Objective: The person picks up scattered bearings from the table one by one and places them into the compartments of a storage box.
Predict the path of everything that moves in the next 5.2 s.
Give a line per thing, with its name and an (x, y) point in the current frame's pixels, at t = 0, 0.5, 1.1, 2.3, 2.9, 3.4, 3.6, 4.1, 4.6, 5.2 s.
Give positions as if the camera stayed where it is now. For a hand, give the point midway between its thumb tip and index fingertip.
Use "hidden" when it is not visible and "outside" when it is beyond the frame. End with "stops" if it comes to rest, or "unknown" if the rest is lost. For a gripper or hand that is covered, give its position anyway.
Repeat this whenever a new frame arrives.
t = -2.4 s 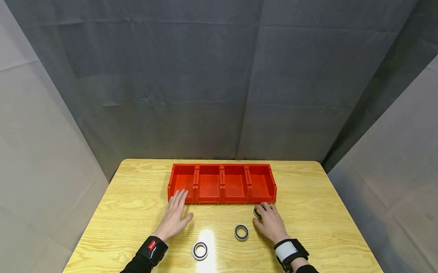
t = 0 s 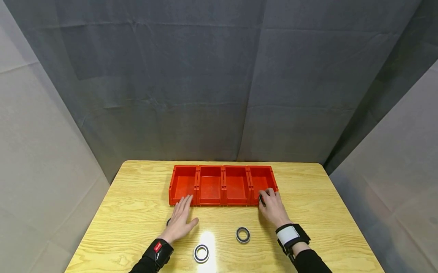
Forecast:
metal ring bearing: (264, 199) (261, 190) (259, 189) (260, 191) stops
metal ring bearing: (243, 235) (243, 235) (243, 235) (243, 235) (243, 235) (243, 235) (242, 234) (241, 235) (241, 233) (239, 215)
left hand: (197, 205) (197, 208) (198, 209) (198, 210) (196, 196) (202, 180) stops
right hand: (261, 197) (257, 187) (258, 188) (257, 187) (256, 198) (246, 223) (241, 230) (238, 234) (239, 229) (237, 212)

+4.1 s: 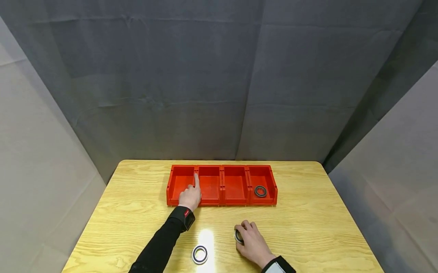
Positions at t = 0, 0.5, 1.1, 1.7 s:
metal ring bearing: (240, 235) (240, 233) (238, 215) (238, 195)
right hand: (237, 234) (238, 230) (236, 212) (234, 193)

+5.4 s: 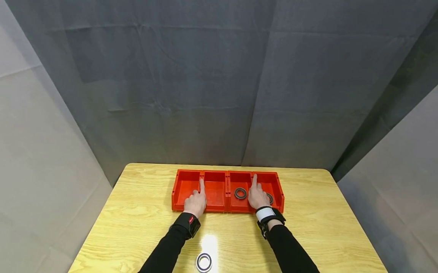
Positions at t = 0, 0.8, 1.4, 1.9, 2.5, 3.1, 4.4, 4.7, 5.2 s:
metal ring bearing: (204, 262) (204, 262) (204, 262) (204, 263) (204, 263) (205, 255) (214, 201) (216, 196) (215, 193)
left hand: (206, 188) (214, 201) (218, 255) (212, 270) (212, 270) (211, 260) (220, 204) (221, 197) (221, 190)

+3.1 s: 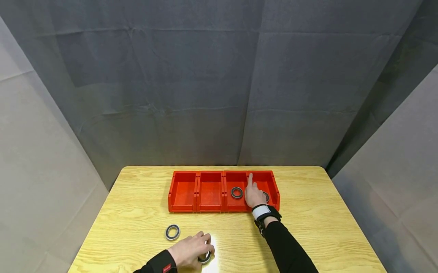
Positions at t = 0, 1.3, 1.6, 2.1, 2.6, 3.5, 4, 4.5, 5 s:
metal ring bearing: (203, 255) (211, 202) (212, 196) (212, 193) (212, 194) hidden hidden (213, 198) (211, 197)
left hand: (209, 260) (217, 204) (218, 197) (217, 190) (217, 190) (218, 197) (217, 197) (219, 195) (219, 192)

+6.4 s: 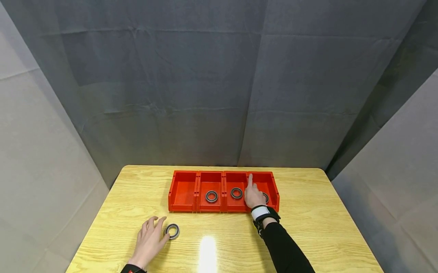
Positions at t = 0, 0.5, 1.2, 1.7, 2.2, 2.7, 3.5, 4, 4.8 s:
metal ring bearing: (172, 231) (172, 231) (172, 231) (173, 231) (173, 230) (173, 227) (175, 207) (174, 198) (180, 188)
left hand: (170, 224) (171, 233) (176, 230) (179, 228) (179, 228) (180, 223) (182, 205) (181, 196) (186, 187)

